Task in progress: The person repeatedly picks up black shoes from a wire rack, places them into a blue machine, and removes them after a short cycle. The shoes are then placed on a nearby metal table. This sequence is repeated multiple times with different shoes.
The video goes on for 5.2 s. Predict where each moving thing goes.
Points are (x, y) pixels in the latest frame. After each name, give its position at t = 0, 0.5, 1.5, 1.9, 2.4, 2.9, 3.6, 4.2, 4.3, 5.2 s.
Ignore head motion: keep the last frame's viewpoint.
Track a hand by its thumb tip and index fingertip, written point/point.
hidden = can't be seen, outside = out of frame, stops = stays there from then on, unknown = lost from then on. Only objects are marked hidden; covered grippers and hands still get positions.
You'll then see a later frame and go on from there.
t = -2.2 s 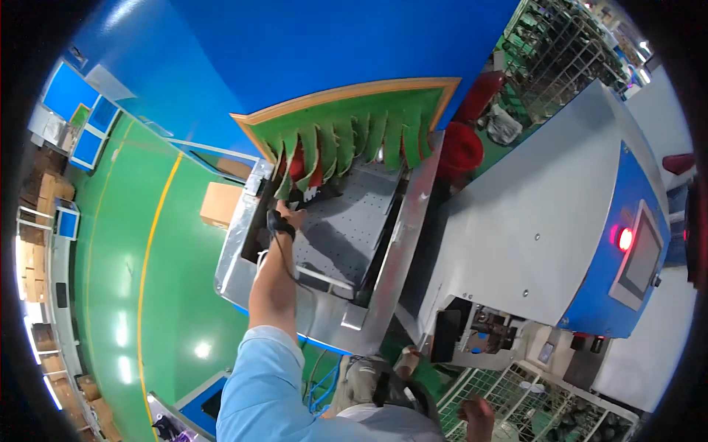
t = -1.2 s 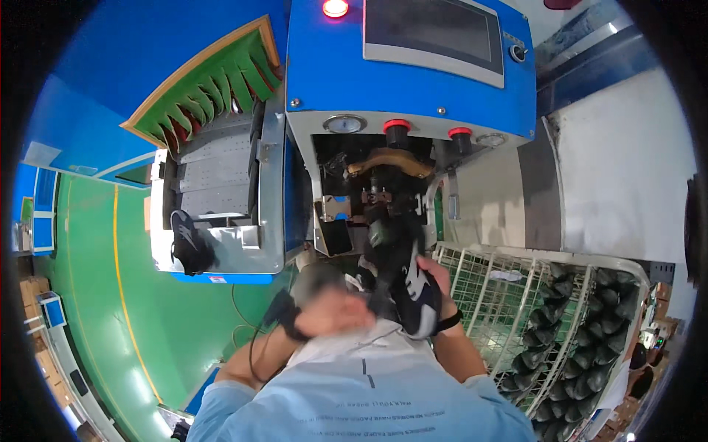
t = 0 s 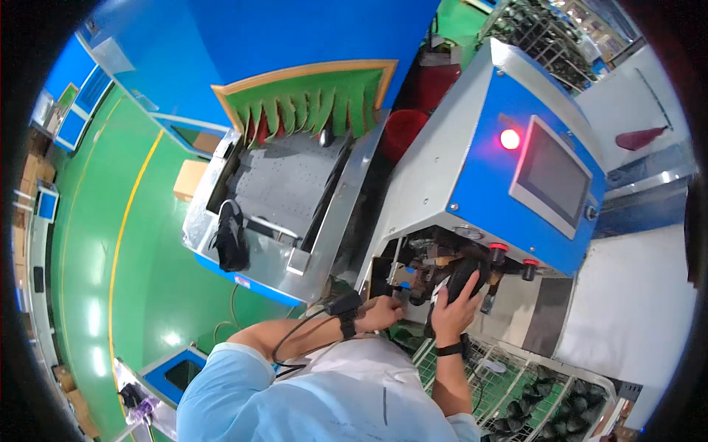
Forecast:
black sneaker with white logo: (230, 236) (230, 236) (230, 236) (230, 236) (220, 254) outside hidden hidden hidden hidden
black sneaker with white logo: (458, 290) (393, 370) (404, 366) (326, 299) (244, 255) outside hidden hidden hidden hidden
black sneaker with white logo: (325, 136) (325, 136) (325, 136) (325, 136) (325, 136) (325, 136) (328, 159) (367, 260) (378, 267) (451, 334)
green shoe last: hidden hidden hidden hidden hidden hidden hidden (350, 191) (335, 213) (473, 321)
left hand: (402, 310)/(399, 316) (396, 335)/(390, 351) (414, 359)/(403, 340) (297, 314)/(295, 302) (242, 284)/(235, 282) outside (315, 167)/(294, 158) (329, 296)/(328, 252) (342, 297)/(340, 260) (402, 320)/(394, 334)
right hand: (446, 289)/(479, 273) (420, 352)/(443, 339) outside outside (466, 334)/(465, 327) (400, 300)/(400, 287) (452, 208)/(497, 181) (355, 279)/(415, 245) (358, 281)/(414, 240) (468, 333)/(483, 307)

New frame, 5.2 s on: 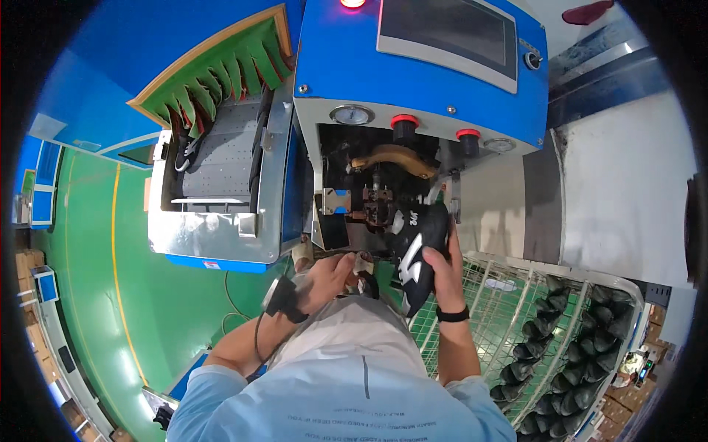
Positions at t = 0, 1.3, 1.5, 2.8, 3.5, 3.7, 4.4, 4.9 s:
black sneaker with white logo: (418, 254) (376, 264) (358, 309) (331, 275) (191, 225) stops
black sneaker with white logo: (189, 152) (189, 152) (189, 152) (189, 152) (189, 152) (189, 152) (322, 223) (417, 261)
green shoe last: (396, 223) (379, 198) (379, 198) hidden hidden hidden hidden hidden
green shoe last: hidden hidden hidden hidden hidden hidden (271, 196) (393, 226)
left hand: (350, 251)/(351, 270) (364, 247)/(373, 271) (361, 278)/(364, 289) (285, 263)/(289, 251) (203, 267)/(194, 262) (188, 204)/(181, 192) (278, 243)/(275, 187) (368, 303)/(362, 304)
right hand: (430, 247)/(445, 213) (368, 300)/(392, 259) (385, 275)/(399, 256) (437, 438)/(437, 438) (379, 267)/(386, 256) (370, 267)/(370, 265) (307, 249)/(330, 181) (425, 261)/(431, 227)

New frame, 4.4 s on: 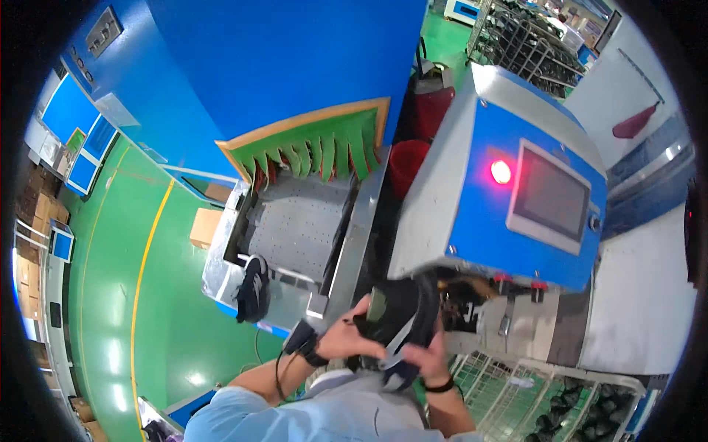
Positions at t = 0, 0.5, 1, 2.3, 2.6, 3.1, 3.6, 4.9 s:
black sneaker with white logo: (405, 329) (468, 366) (464, 327) (389, 372) (380, 329) (399, 349) (306, 302) hidden
green shoe last: (376, 304) (459, 339) hidden (454, 333) (496, 438) hidden hidden hidden
left hand: (380, 348)/(380, 297) (432, 398)/(425, 398) (416, 347)/(414, 351) (402, 373)/(402, 375) (405, 355)/(400, 347) (428, 370)/(411, 357) (298, 349)/(297, 338) (242, 402)/(242, 401)
right hand: (399, 353)/(425, 300) (479, 369)/(487, 342) (455, 333)/(477, 301) (444, 348)/(449, 332) outside outside outside (485, 270)/(496, 248)

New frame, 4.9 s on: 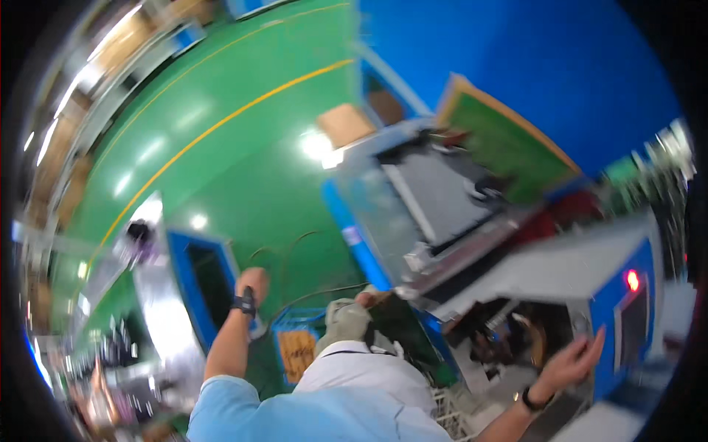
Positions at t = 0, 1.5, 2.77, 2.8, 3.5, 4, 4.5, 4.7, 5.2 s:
black sneaker with white logo: (487, 190) (459, 366) (451, 389) (450, 391) (487, 396) (501, 356) (498, 359) (472, 363) (409, 347)
green shoe last: hidden (482, 344) (487, 362) (485, 365) hidden hidden hidden (524, 355) (502, 363)
left hand: (263, 278)/(263, 276) (469, 358)/(458, 358) (480, 358)/(473, 355) (479, 367)/(474, 363) (467, 368)/(464, 360) (443, 353)/(440, 350) (454, 350)/(450, 346) (476, 356)/(460, 365) (451, 358)/(442, 364)
right hand: (583, 333)/(598, 324) (476, 383)/(507, 362) (481, 396)/(496, 379) (479, 400)/(489, 380) (503, 395)/(528, 389) (505, 354)/(535, 349) (496, 361)/(527, 363) (470, 377)/(503, 374) (490, 367)/(494, 361)

